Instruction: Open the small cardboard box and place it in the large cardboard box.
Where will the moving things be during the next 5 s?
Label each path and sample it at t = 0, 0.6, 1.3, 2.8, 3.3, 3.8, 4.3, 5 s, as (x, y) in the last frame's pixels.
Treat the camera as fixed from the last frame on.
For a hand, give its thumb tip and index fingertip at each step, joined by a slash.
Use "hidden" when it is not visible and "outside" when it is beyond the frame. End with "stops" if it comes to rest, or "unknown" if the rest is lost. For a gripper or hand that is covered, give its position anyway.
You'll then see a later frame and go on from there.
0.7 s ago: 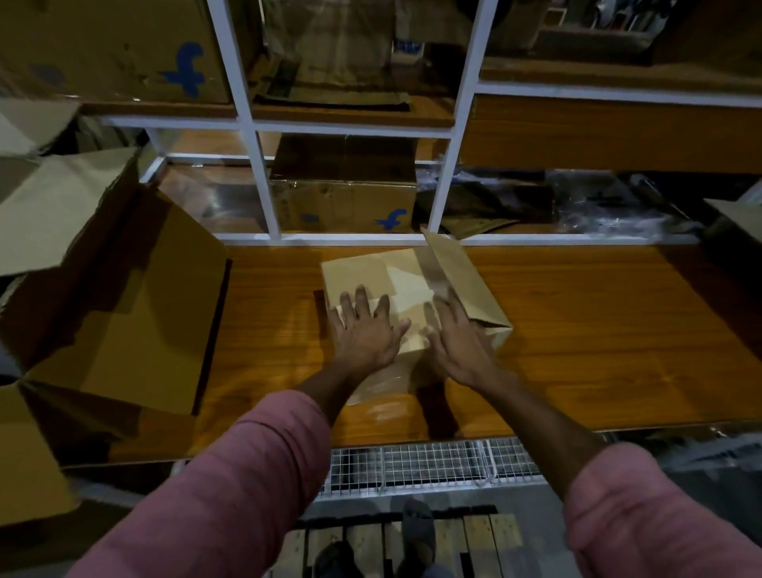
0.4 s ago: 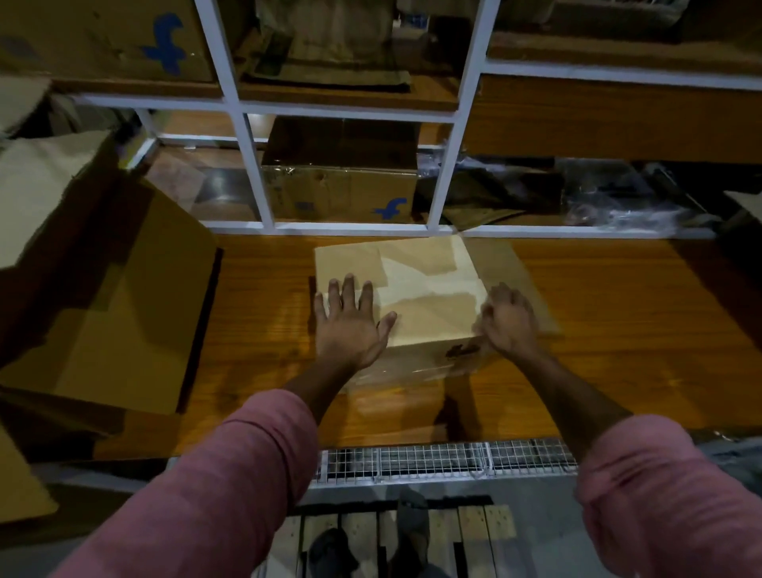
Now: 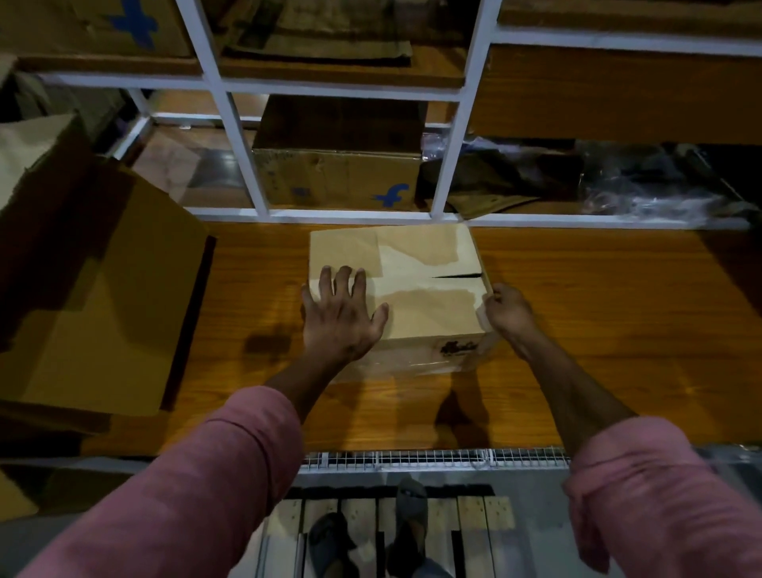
small cardboard box: (399, 298) (410, 295) (413, 308) (406, 322) (403, 302) (409, 307) (408, 300) (404, 311)
left hand: (385, 307)/(358, 275) (392, 260)/(366, 263) (408, 341)/(422, 320) (338, 321)/(317, 273) (342, 318)/(304, 272) (341, 315)/(303, 272) (325, 310)/(314, 292) (357, 364)/(333, 326)
right hand: (490, 296)/(485, 293) (462, 292)/(463, 266) (442, 356)/(439, 344) (416, 317)/(427, 341) (386, 255)/(394, 220) (399, 239)/(396, 230) (410, 345)/(414, 354) (452, 377)/(471, 350)

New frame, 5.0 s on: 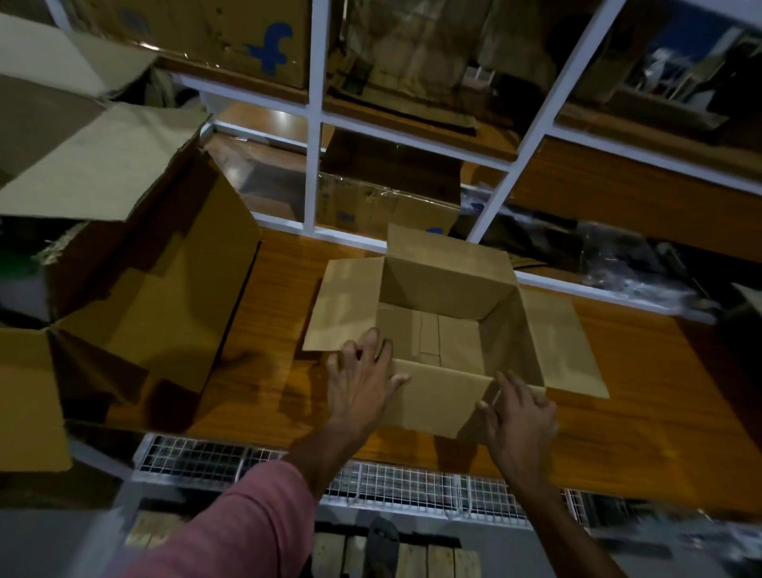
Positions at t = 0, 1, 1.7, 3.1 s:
small cardboard box: (450, 334) (466, 356) outside outside
left hand: (404, 373)/(384, 336) (398, 404)/(412, 321) (55, 161)/outside outside
right hand: (483, 400)/(501, 379) (507, 408)/(541, 356) (319, 210)/outside outside

